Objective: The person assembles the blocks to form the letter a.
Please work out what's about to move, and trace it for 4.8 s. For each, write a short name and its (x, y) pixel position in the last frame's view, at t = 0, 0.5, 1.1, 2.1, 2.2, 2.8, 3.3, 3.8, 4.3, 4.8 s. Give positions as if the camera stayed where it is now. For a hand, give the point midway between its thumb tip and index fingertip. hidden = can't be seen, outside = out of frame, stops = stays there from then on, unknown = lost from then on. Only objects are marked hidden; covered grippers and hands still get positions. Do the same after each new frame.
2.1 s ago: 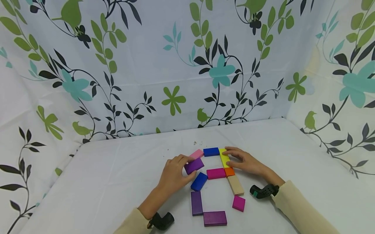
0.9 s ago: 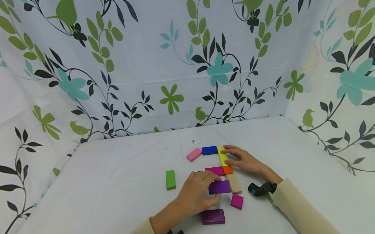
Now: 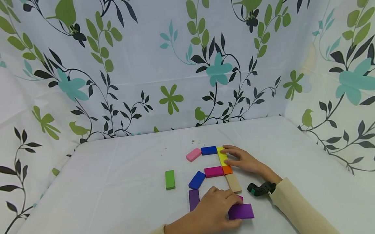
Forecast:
bright purple block: (241, 212) (239, 221) stops
left hand: (238, 212) (238, 216) (224, 181) (228, 185) (228, 185) (230, 187) (236, 201) (238, 200) (237, 210) (235, 221)

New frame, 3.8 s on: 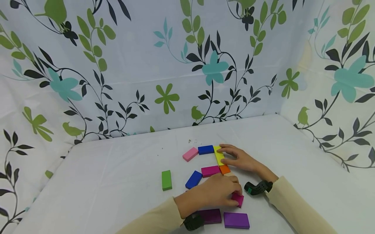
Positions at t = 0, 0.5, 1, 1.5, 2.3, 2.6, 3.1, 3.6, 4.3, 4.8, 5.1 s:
bright purple block: (237, 220) (237, 220) (236, 221) (234, 218) (232, 215) stops
left hand: (235, 200) (234, 209) (232, 221) (229, 220) (229, 214) (230, 214) (231, 214) (225, 216) (215, 218) (205, 203) (191, 190)

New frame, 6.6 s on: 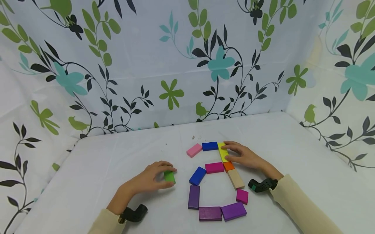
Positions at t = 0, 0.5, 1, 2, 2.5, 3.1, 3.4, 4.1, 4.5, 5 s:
green block: (169, 177) (170, 178) (170, 177) (180, 176) (193, 179) (208, 180) (217, 181) (234, 188) (244, 195) (251, 200)
left hand: (172, 177) (168, 177) (170, 177) (179, 176) (192, 179) (207, 181) (216, 182) (231, 189) (241, 196) (248, 199)

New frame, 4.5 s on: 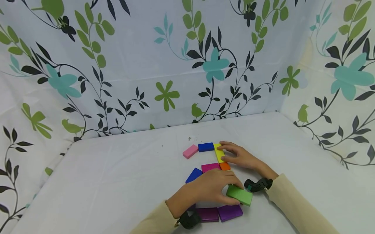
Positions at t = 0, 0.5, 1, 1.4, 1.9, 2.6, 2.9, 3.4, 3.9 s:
green block: (240, 195) (247, 199) (252, 201) (255, 202) stops
left hand: (237, 195) (244, 199) (248, 200) (251, 201) (252, 201) (250, 204) (247, 201) (237, 198) (238, 198)

